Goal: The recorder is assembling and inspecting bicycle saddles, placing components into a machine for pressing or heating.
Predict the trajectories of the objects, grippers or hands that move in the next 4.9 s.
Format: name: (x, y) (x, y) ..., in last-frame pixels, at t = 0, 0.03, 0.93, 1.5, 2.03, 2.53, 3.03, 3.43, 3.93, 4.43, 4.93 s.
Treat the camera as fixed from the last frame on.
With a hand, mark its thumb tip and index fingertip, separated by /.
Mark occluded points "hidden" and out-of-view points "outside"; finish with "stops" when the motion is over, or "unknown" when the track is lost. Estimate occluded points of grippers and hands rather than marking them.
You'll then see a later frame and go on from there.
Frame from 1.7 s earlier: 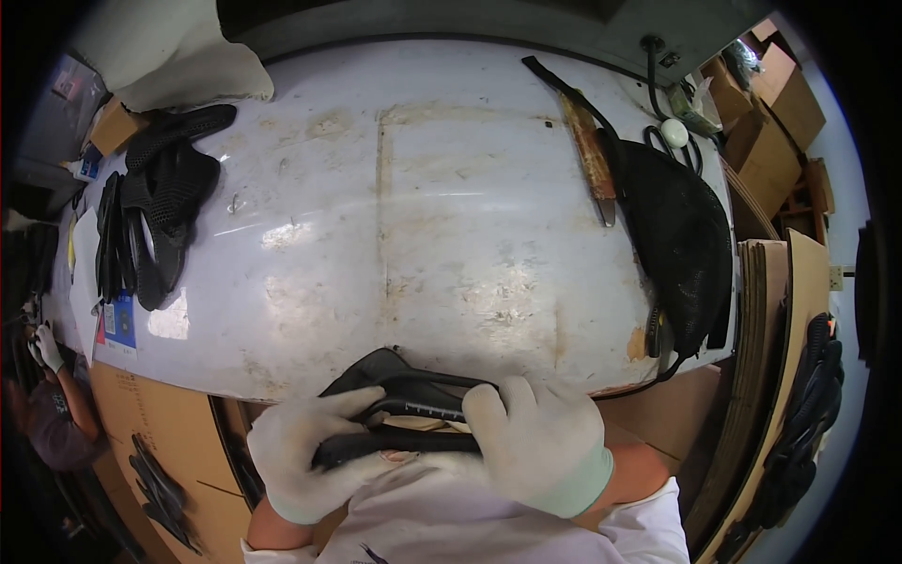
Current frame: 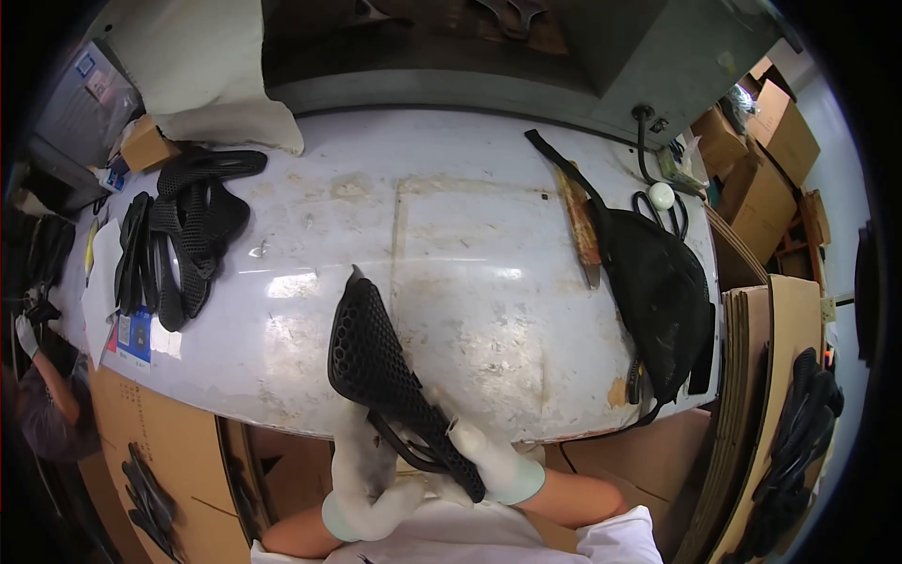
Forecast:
black lattice bicycle saddle: (390, 384) (390, 382) (420, 483) (419, 477) (412, 479) (421, 480) (422, 471) (451, 461) (461, 431) (466, 426) (462, 423)
left hand: (416, 481)/(358, 364) (418, 481)/(363, 364) (402, 522)/(414, 490) (406, 516)/(402, 481) (400, 517)/(397, 486) (419, 512)/(416, 476) (428, 508)/(428, 445) (425, 517)/(438, 441) (469, 484)/(476, 433) (476, 488)/(480, 447) (473, 484)/(475, 449)
right hand: (448, 436)/(401, 405) (451, 434)/(399, 407) (457, 509)/(456, 479) (452, 515)/(438, 472) (437, 521)/(423, 491) (450, 516)/(435, 481) (444, 496)/(445, 461) (496, 475)/(477, 448) (472, 469)/(486, 422) (482, 461)/(503, 427) (495, 466)/(500, 442)

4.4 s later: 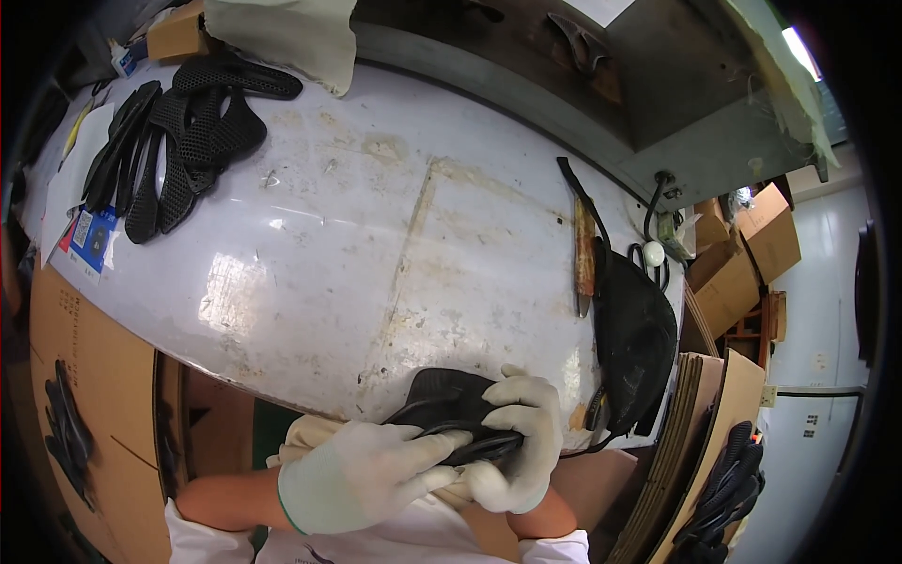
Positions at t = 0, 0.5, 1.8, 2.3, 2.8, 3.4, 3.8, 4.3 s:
black lattice bicycle saddle: (454, 419) (448, 415) (444, 418) (417, 482) (427, 494) (429, 462) (425, 463) (428, 469)
left hand: (454, 483)/(463, 442) (451, 479)/(456, 444) (435, 476)/(435, 436) (373, 489)/(398, 427) (423, 480)/(428, 454) (412, 463)/(412, 404) (410, 458)/(398, 414) (434, 483)/(416, 426)
right hand: (465, 457)/(494, 426) (473, 464)/(486, 440) (450, 476)/(476, 433) (482, 482)/(457, 463) (457, 481)/(454, 467) (459, 431)/(449, 424) (443, 442)/(444, 421) (451, 465)/(456, 431)

